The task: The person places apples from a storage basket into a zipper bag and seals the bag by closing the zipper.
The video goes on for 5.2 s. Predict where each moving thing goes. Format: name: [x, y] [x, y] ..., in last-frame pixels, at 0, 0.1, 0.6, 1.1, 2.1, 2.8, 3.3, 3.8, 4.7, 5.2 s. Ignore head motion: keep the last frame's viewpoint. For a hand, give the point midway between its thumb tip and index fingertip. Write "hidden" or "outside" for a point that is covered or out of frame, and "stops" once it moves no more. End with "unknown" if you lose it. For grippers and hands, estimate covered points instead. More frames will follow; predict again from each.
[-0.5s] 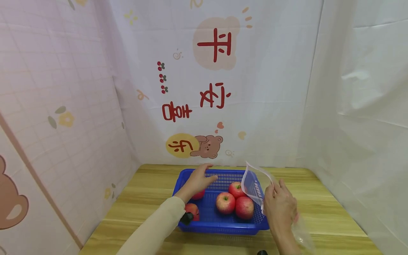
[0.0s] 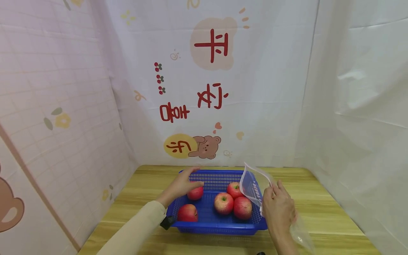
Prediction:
red apple: [187, 214] [187, 214] [187, 214] [187, 214] [187, 214] [189, 213] [194, 213] [200, 213] [204, 209] [204, 206]
left hand: [202, 176] [200, 178] [187, 186] [186, 199] [191, 210] [192, 215] [198, 215] [203, 216] [207, 209] [207, 205]

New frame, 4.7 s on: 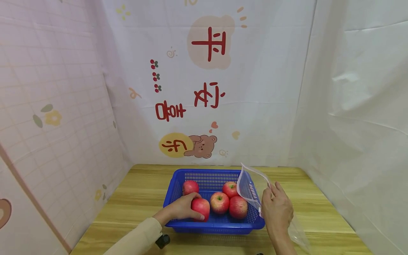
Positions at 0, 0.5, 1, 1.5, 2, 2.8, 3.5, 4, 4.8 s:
red apple: [200, 209] [200, 206] [202, 200] [205, 196] [209, 187] [223, 177] [238, 178] [241, 180] [247, 183]
left hand: [203, 209] [203, 205] [206, 200] [208, 195] [212, 185] [225, 174] [240, 175] [243, 176] [251, 180]

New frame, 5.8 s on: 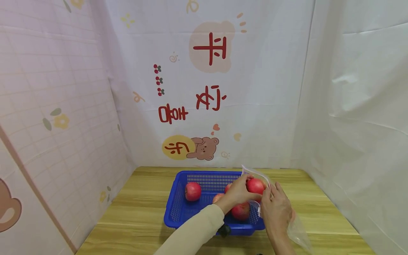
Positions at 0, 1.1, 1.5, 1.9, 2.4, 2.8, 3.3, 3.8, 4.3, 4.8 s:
red apple: [256, 188] [268, 200] stops
left hand: [259, 188] [259, 187] [253, 185] [244, 180] [234, 176] [228, 177] [221, 177] [209, 174] [200, 175] [198, 178]

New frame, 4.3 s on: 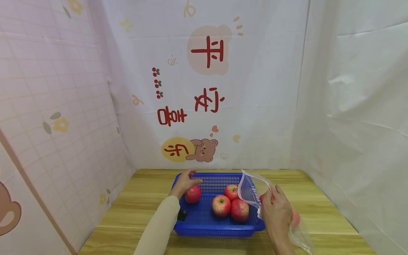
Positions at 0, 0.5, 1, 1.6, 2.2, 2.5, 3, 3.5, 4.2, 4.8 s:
red apple: [193, 194] [193, 194] [193, 194] [207, 194] stops
left hand: [199, 177] [198, 180] [199, 185] [204, 188] [207, 188] [208, 189] [208, 190] [208, 194] stops

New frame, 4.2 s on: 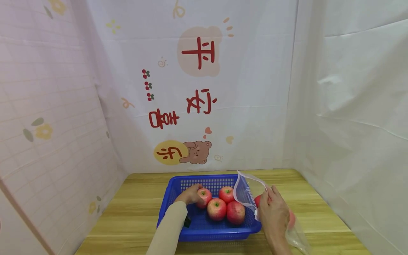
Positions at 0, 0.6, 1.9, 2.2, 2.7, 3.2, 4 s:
red apple: [203, 198] [203, 197] [203, 181] [204, 178] [210, 174] [217, 173] [231, 176]
left hand: [204, 198] [205, 196] [203, 179] [205, 175] [211, 171] [217, 169] [231, 174]

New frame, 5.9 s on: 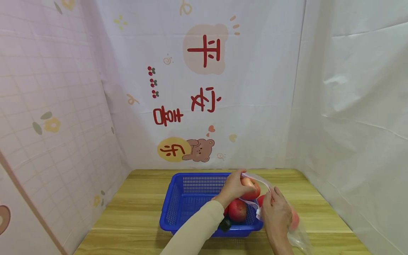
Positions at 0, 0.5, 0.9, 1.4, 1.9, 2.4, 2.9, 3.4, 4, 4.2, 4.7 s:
red apple: [250, 189] [254, 191] [264, 196] [267, 205] stops
left hand: [252, 181] [254, 182] [253, 183] [244, 179] [235, 176] [226, 174] [219, 175] [212, 178] [210, 177] [211, 178] [214, 182]

